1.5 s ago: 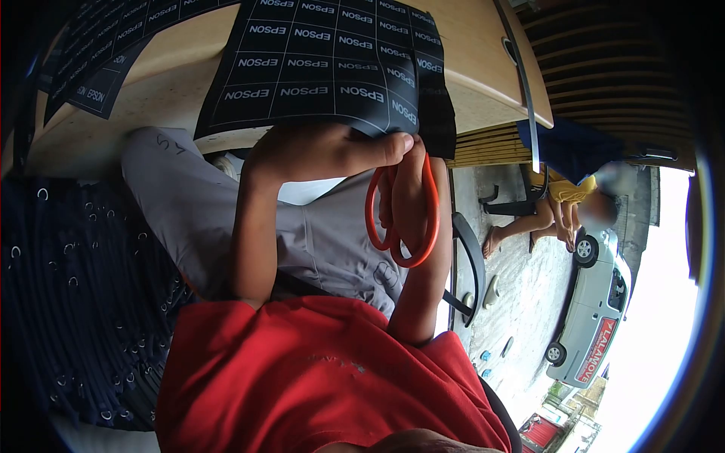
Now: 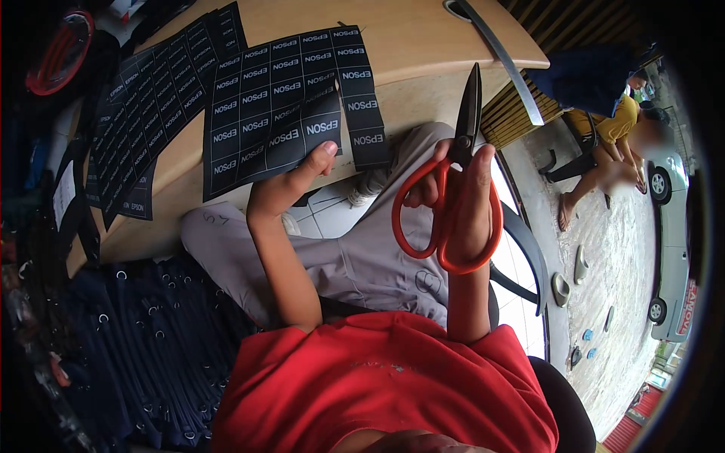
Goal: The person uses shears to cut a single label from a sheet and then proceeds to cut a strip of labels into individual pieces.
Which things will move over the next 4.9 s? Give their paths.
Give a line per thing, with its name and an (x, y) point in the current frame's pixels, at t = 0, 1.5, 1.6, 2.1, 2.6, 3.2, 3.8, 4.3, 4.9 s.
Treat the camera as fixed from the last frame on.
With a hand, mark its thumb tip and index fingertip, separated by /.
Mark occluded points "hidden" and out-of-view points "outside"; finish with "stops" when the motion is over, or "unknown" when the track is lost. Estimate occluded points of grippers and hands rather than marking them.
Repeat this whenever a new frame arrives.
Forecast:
orange-handled shears: (458, 161) (447, 181) (432, 189) (405, 176) (384, 162) (374, 149) (377, 170) stops
black EPSON label sheet: (289, 104) (291, 99) (291, 96) (288, 100) (288, 101) (282, 102) (289, 134) (291, 148) (293, 155)
left hand: (333, 144)/(328, 153) (309, 124)/(318, 133) (306, 122)/(316, 130) (274, 125)/(296, 132) (275, 124)/(294, 125) (284, 126)/(294, 129) (288, 173)/(296, 170) (288, 189)/(297, 187) (294, 198)/(305, 195)
right hand: (491, 148)/(432, 153) (432, 169)/(423, 173) (413, 183)/(411, 184) (451, 150)/(390, 188) (403, 122)/(376, 179) (371, 107)/(363, 166) (377, 143)/(371, 188) (372, 143)/(374, 180) (372, 142)/(374, 177)

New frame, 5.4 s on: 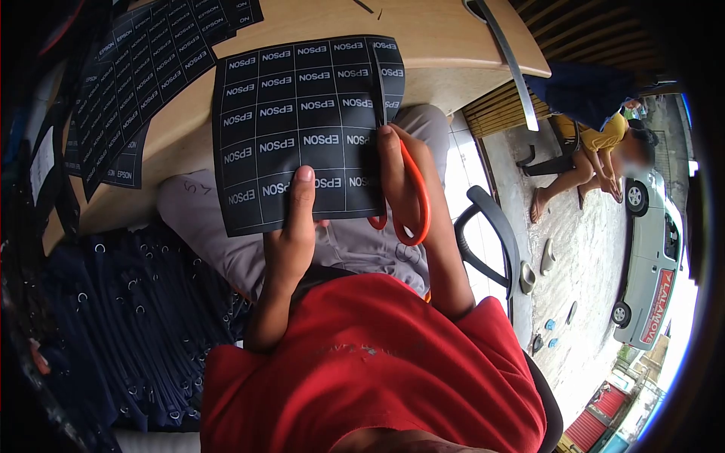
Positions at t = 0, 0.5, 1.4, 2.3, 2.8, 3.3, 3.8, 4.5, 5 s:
black EPSON label sheet: (305, 128) (303, 128) (299, 130) (283, 137) (281, 137) (278, 137) (273, 137) (278, 122) (282, 113)
left hand: (308, 173)/(307, 169) (304, 166)/(312, 173) (307, 170)/(315, 171) (308, 177)/(316, 182) (310, 176)/(314, 175) (310, 176)/(316, 174) (297, 173)/(308, 183) (282, 159)/(295, 165) (278, 149)/(288, 146)
right hand: (388, 127)/(383, 157) (386, 128)/(380, 156) (384, 128)/(379, 158) (384, 128)/(376, 161) (383, 128)/(376, 161) (383, 126)/(375, 162) (382, 124)/(376, 167) (434, 135)/(379, 159) (405, 114)/(376, 167)

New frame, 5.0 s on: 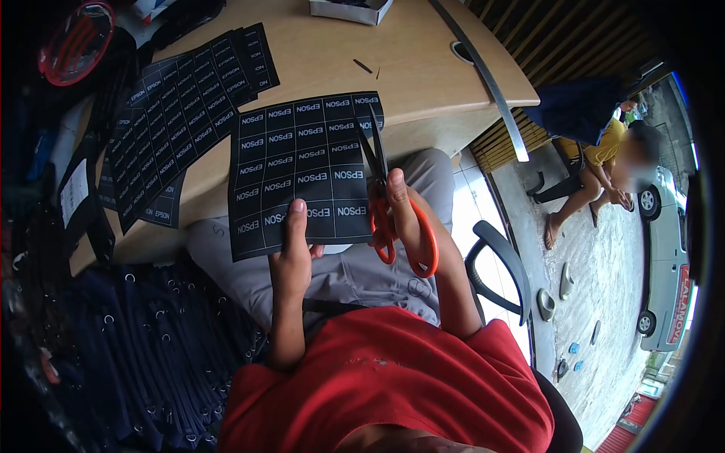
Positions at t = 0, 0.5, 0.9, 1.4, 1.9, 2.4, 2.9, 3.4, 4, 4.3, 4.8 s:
orange-handled shears: (383, 190) (385, 204) (385, 186) (380, 160) (380, 148) (379, 147) (377, 144) (377, 139) (367, 141) (367, 113) (359, 77)
black EPSON label sheet: (301, 170) (305, 172) (308, 180) (301, 179) (301, 180) (300, 183) (291, 182) (287, 181) (277, 165) (275, 154) (270, 116)
left hand: (299, 201)/(307, 198) (297, 199)/(316, 206) (299, 210)/(316, 216) (299, 209)/(314, 209) (303, 211)/(313, 213) (307, 213)/(316, 214) (303, 209)/(314, 218) (298, 205)/(310, 211) (276, 178)/(288, 173) (273, 158)/(289, 167) (265, 116)/(280, 126)
right hand: (399, 168)/(381, 213) (405, 179)/(373, 218) (388, 163)/(370, 199) (377, 141)/(363, 166) (369, 138)/(363, 141) (369, 137)/(362, 143) (368, 133)/(357, 148) (369, 129)/(358, 151) (363, 120)/(362, 156) (358, 89)/(360, 131) (344, 52)/(350, 89)

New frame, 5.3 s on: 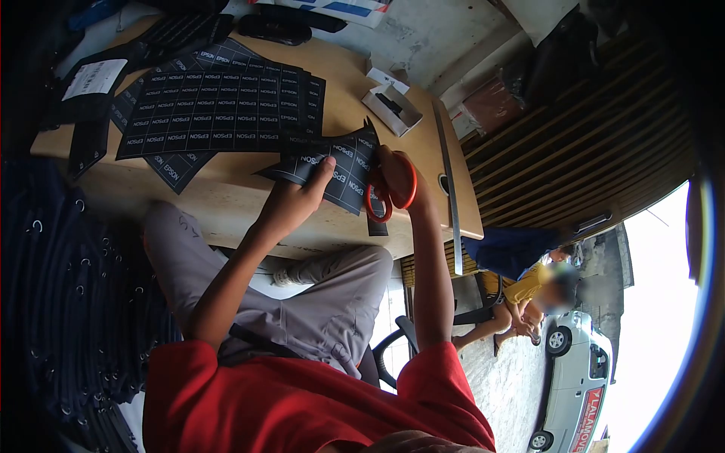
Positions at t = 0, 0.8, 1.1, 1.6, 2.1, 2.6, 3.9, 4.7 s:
orange-handled shears: (382, 170) (399, 162) (398, 161) (398, 165) (397, 164) (396, 166) (397, 276) (372, 303)
black EPSON label sheet: (328, 162) (299, 18) outside outside outside (248, 4) hidden hidden
narrow black EPSON label strip: (376, 211) (376, 211) (376, 211) (376, 211) (376, 211) (376, 211) (416, 198) (411, 209)
left hand: (333, 160)/(327, 177) outside outside outside outside outside (373, 210)/(369, 228) (375, 215)/(366, 232)
right hand: (382, 148)/(373, 173) (408, 154)/(388, 161) (407, 156)/(387, 162) (407, 158)/(386, 167) (406, 158)/(385, 168) (405, 157)/(384, 167) (401, 270)/(384, 274) (391, 298)/(359, 301)

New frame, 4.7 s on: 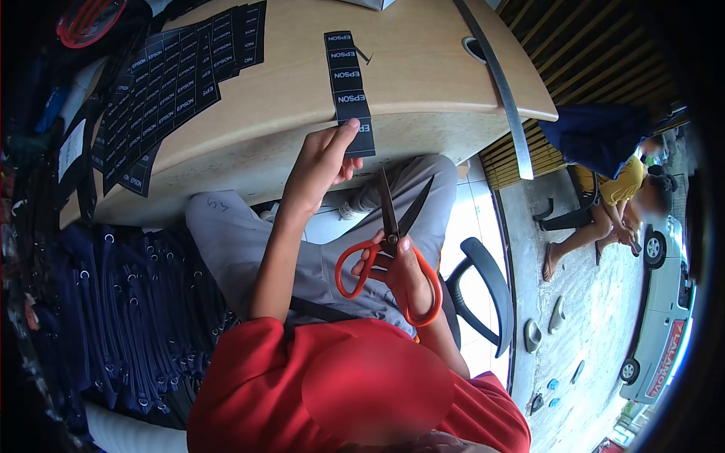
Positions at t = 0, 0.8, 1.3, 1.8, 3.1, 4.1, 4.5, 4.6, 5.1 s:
orange-handled shears: (392, 245) (396, 195) (394, 193) (400, 197) (399, 199) (409, 219) (414, 249) (416, 245) (419, 213)
narrow black EPSON label strip: (349, 93) (356, 101) (364, 106) (372, 114) (372, 117) (366, 118) (368, 117) (370, 120) (371, 136)
left hand: (356, 120)/(359, 145) (363, 122)/(363, 153) (372, 131)/(369, 163) (381, 141)/(376, 172) (381, 145)/(381, 174) (372, 139)/(371, 168) (364, 111)/(367, 146) (371, 116)/(371, 148) (373, 133)/(370, 163)
right hand: (417, 234)/(376, 243) (402, 187)/(389, 212) (400, 179)/(382, 209) (404, 186)/(389, 216) (404, 189)/(389, 216) (442, 203)/(390, 212) (439, 243)/(399, 247) (442, 245)/(402, 246) (440, 213)/(405, 201)

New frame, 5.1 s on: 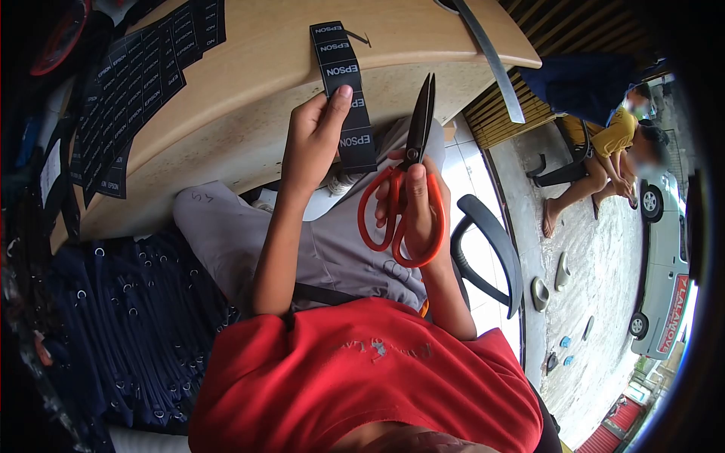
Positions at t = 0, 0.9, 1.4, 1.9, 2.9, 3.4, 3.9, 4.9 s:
orange-handled shears: (409, 166) (406, 230) (393, 219) (380, 213) (447, 169) (449, 167) (451, 166) (372, 241)
narrow black EPSON label strip: (347, 95) (335, 83) (339, 104) (348, 121) (362, 149) (363, 157) (362, 157) (342, 140)
left hand: (347, 88)/(349, 121) (337, 83)/(336, 107) (327, 97)/(326, 124) (336, 114)/(323, 144) (348, 130)/(336, 164) (349, 135)/(340, 168) (350, 140)/(345, 165) (331, 131)/(316, 158)
right hand: (432, 162)/(393, 158) (442, 247)/(382, 226) (403, 243)/(378, 212) (373, 237)/(364, 194) (380, 186)/(415, 161) (385, 183)/(415, 156) (387, 181)/(415, 156) (354, 261)/(357, 222)

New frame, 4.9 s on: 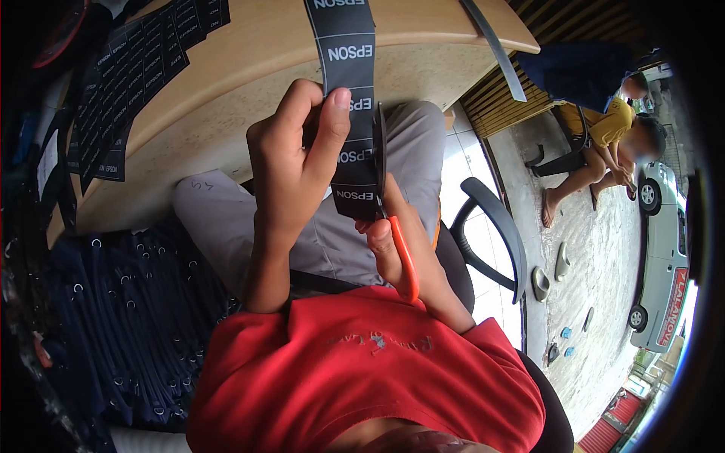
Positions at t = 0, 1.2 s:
orange-handled shears: (383, 210) (392, 190)
narrow black EPSON label strip: (353, 104) (372, 119)
left hand: (343, 94)/(326, 122) (361, 109)/(337, 138)
right hand: (367, 226)/(365, 194) (381, 189)/(368, 181)

